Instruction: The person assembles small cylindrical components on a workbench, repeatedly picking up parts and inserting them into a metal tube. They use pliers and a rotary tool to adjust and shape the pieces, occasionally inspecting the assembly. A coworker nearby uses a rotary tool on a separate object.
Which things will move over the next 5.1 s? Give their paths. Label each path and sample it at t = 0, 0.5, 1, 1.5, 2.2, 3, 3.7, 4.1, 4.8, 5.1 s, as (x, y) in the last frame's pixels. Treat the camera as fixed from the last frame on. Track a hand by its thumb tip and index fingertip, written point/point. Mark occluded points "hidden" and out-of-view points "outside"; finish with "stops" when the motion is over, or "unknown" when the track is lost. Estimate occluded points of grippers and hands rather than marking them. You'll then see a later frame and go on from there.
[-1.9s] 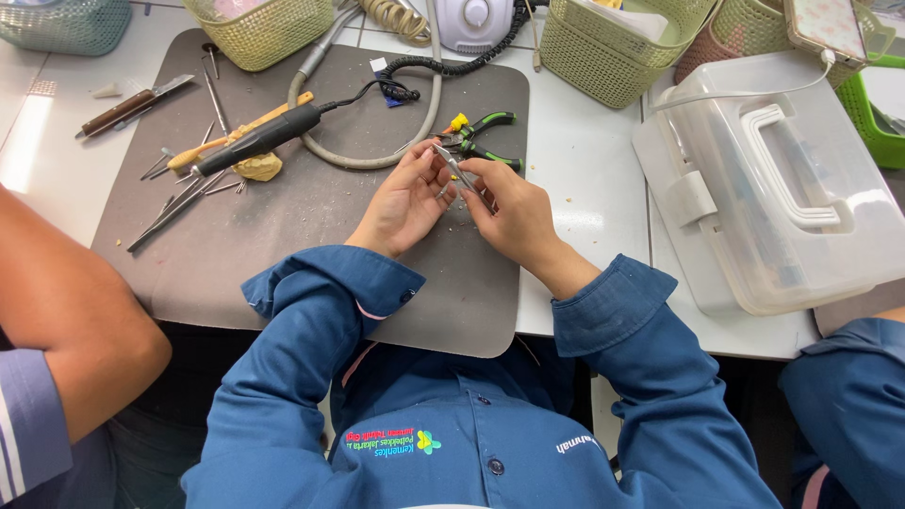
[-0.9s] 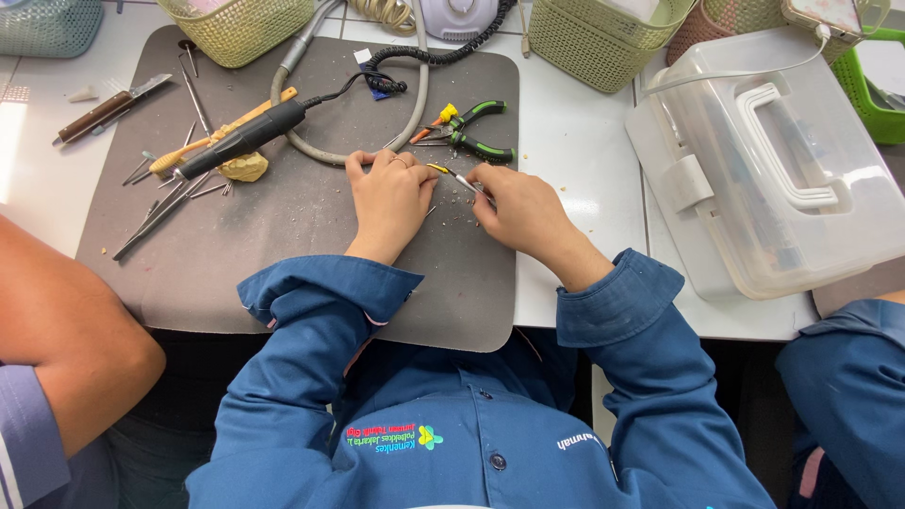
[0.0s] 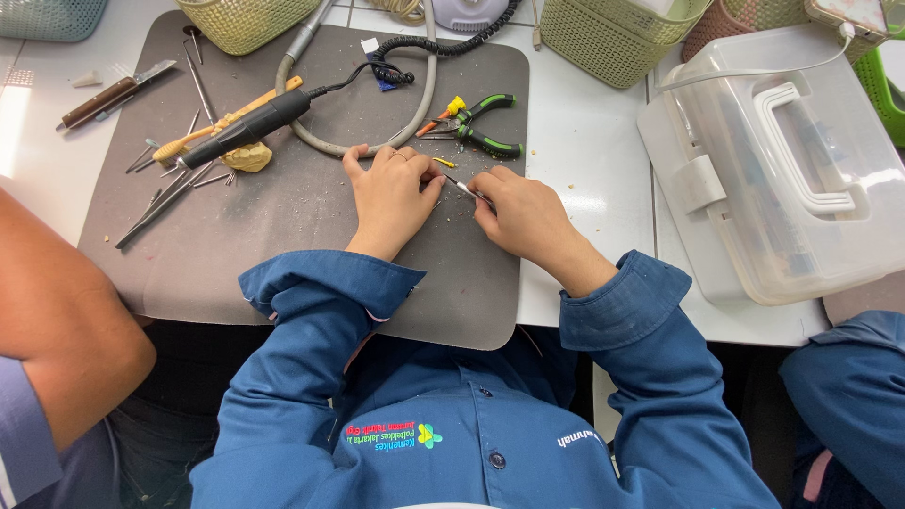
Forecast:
silver metal craft knife: (470, 191) (465, 194) (459, 192) (459, 190) (457, 191) (449, 186) (444, 186) (443, 185) (440, 191) (438, 191)
left hand: (440, 179)/(434, 181) (434, 181)/(431, 183) (427, 175)/(424, 178) (428, 177)/(425, 181) (431, 179)/(427, 181) (427, 175)/(424, 182) (423, 174)/(417, 178) (421, 174)/(416, 179) stops
right hand: (479, 203)/(475, 192) (474, 204)/(470, 196) (469, 203)/(465, 194) (467, 201)/(464, 192) (467, 202)/(465, 194) (461, 199)/(456, 195) (456, 196)/(453, 190) (455, 198)/(452, 192) stops

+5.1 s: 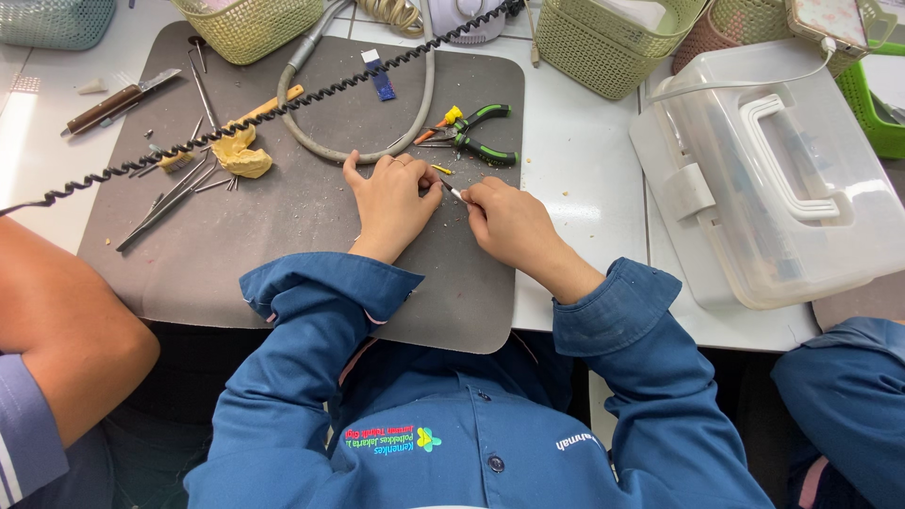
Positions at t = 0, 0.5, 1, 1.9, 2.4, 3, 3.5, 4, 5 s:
silver metal craft knife: (458, 195) (457, 196) (453, 201) (446, 204) (435, 202) (431, 201) (433, 206) stops
left hand: (435, 183)/(431, 188) (433, 186)/(427, 190) (432, 185)/(428, 191) (420, 197)/(426, 172) (417, 201)/(423, 172) (404, 194)/(409, 172) (408, 200)/(412, 178) (405, 199)/(410, 177) (412, 206)/(416, 177)
right hand: (473, 206)/(467, 201) (469, 207)/(465, 202) (464, 214)/(459, 208) (459, 226)/(452, 209) (450, 222)/(447, 215) (450, 223)/(446, 218) (454, 226)/(446, 218) (445, 214)/(446, 209) (450, 221)/(450, 222)

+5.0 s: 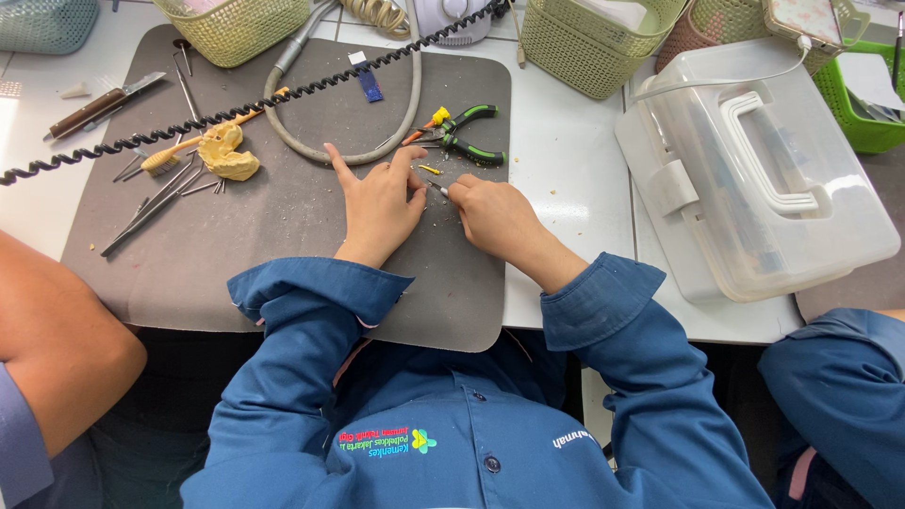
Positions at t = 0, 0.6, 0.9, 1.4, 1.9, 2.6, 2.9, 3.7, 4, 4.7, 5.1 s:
silver metal craft knife: (445, 192) (448, 189) (449, 173) (449, 174) (458, 162) (469, 181) (469, 181) (459, 158) (460, 157) (470, 145) (487, 135)
tiny pink workpiece: hidden hidden (421, 164) (424, 158) (426, 152) (450, 174) (452, 177) (449, 173) (454, 175) (458, 165) (479, 152)
left hand: (419, 189)/(424, 156) (421, 186)/(421, 154) (417, 171)/(404, 160) (423, 166)/(420, 166) (425, 160)/(425, 164) (442, 179)/(447, 182) (447, 180)/(444, 184) (442, 178)/(438, 181) (441, 179)/(441, 184) (452, 172)/(443, 168) (472, 155)/(466, 153)
right hand: (461, 205)/(461, 206) (461, 197)/(460, 196) (455, 185)/(455, 174) (454, 187)/(454, 172) (462, 174)/(460, 145) (453, 183)/(452, 177) (454, 182)/(453, 179) (452, 180)/(452, 175) (457, 182)/(456, 179) (464, 173)/(464, 164) (479, 165)/(483, 156)

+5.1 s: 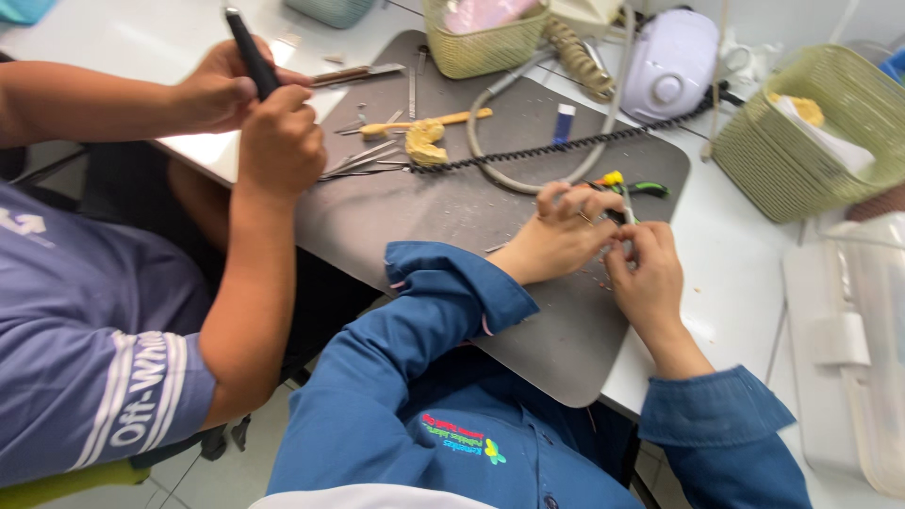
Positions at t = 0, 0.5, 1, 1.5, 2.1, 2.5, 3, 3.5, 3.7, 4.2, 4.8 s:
silver metal craft knife: (631, 223) (637, 227) (626, 216) (628, 229) (634, 221) (634, 219) (633, 225) (641, 209) (645, 209) (666, 210) (656, 216)
left hand: (612, 235)/(608, 231) (611, 222)/(621, 224) (616, 214)/(612, 215) (619, 215)/(613, 215) (608, 214)/(609, 218) (609, 225)/(607, 224) (617, 236)/(616, 227) (627, 234)/(623, 233) (627, 237)/(622, 235) (633, 237)/(625, 235) (624, 223)/(627, 217)
right hand: (613, 245)/(619, 238) (619, 229)/(620, 225) (618, 225)/(616, 223) (621, 225)/(620, 222) (613, 230)/(621, 225) (614, 232)/(622, 227) (618, 242)/(626, 232) (624, 235)/(638, 232) (625, 235)/(639, 232) (653, 231)/(662, 235) (637, 240)/(645, 234)

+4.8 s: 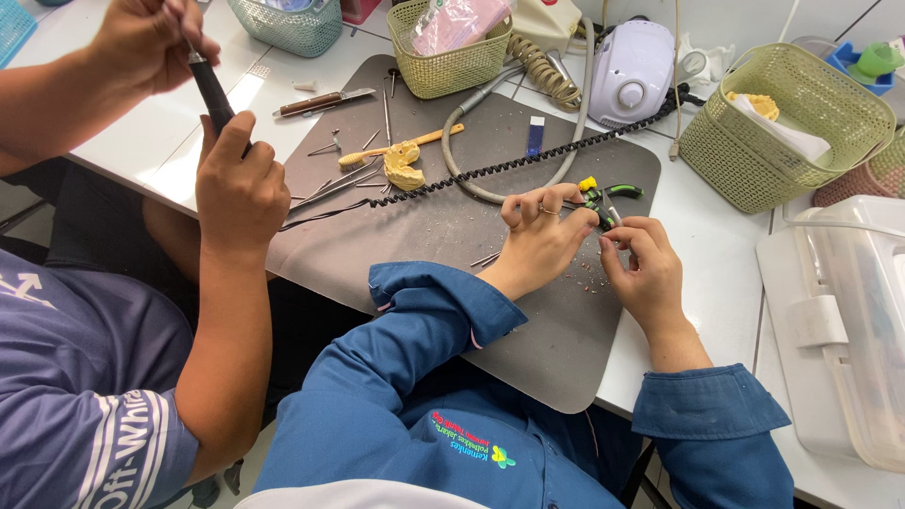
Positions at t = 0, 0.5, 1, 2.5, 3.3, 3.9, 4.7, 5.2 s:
silver metal craft knife: (617, 219) (608, 216) (612, 207) (592, 203) (586, 213) (604, 235) (586, 254) (579, 260)
tiny pink workpiece: hidden (596, 231) (594, 226) hidden hidden (575, 221) (559, 235) (558, 239)
left hand: (589, 228)/(590, 222) (588, 229)/(589, 227) (590, 227)/(589, 222) (566, 214)/(562, 210) (571, 210)/(565, 207) (566, 226)/(568, 223) (552, 239)/(550, 238) (550, 240)/(548, 240)
right hand: (602, 242)/(609, 237) (598, 239)/(604, 234) (595, 235)/(602, 225) (602, 232)/(589, 222) (596, 239)/(584, 231) (605, 250)/(602, 229) (594, 271)/(588, 255) (589, 275)/(582, 263)

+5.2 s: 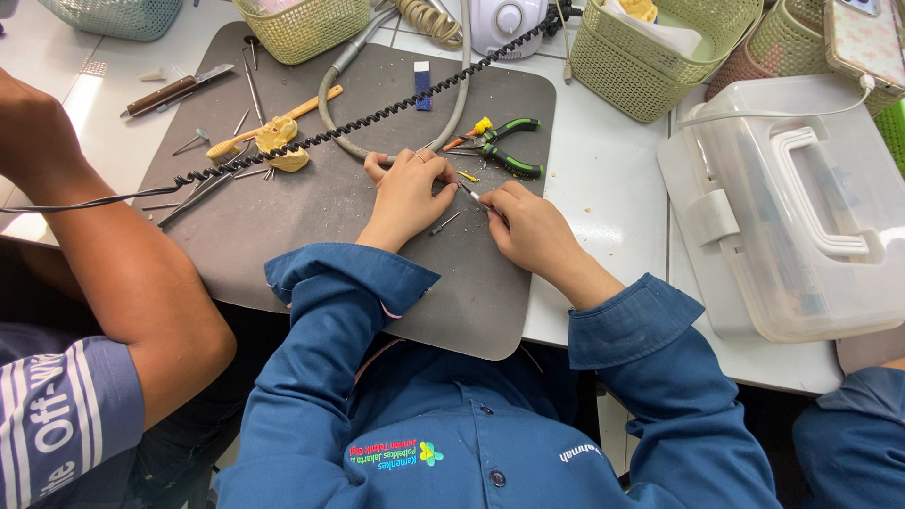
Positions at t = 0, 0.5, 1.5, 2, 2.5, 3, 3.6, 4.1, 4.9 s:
silver metal craft knife: (479, 201) (480, 198) (477, 201) (475, 198) (475, 199) (475, 199) (474, 198) (484, 194) (500, 200)
left hand: (450, 187)/(449, 187) (451, 186)/(449, 186) (438, 189)/(452, 191) (439, 190)/(453, 190) (443, 191)/(452, 194) (444, 189)/(452, 194) (441, 189)/(454, 188) (447, 188)/(452, 150) (466, 193)/(458, 187)
right hand: (492, 214)/(483, 202) (492, 211)/(486, 202) (488, 214)/(483, 203) (485, 218)/(480, 207) (485, 222)/(482, 210) (486, 217)/(483, 213) (485, 211)/(479, 207) (491, 206)/(487, 196) (502, 214)/(505, 202)

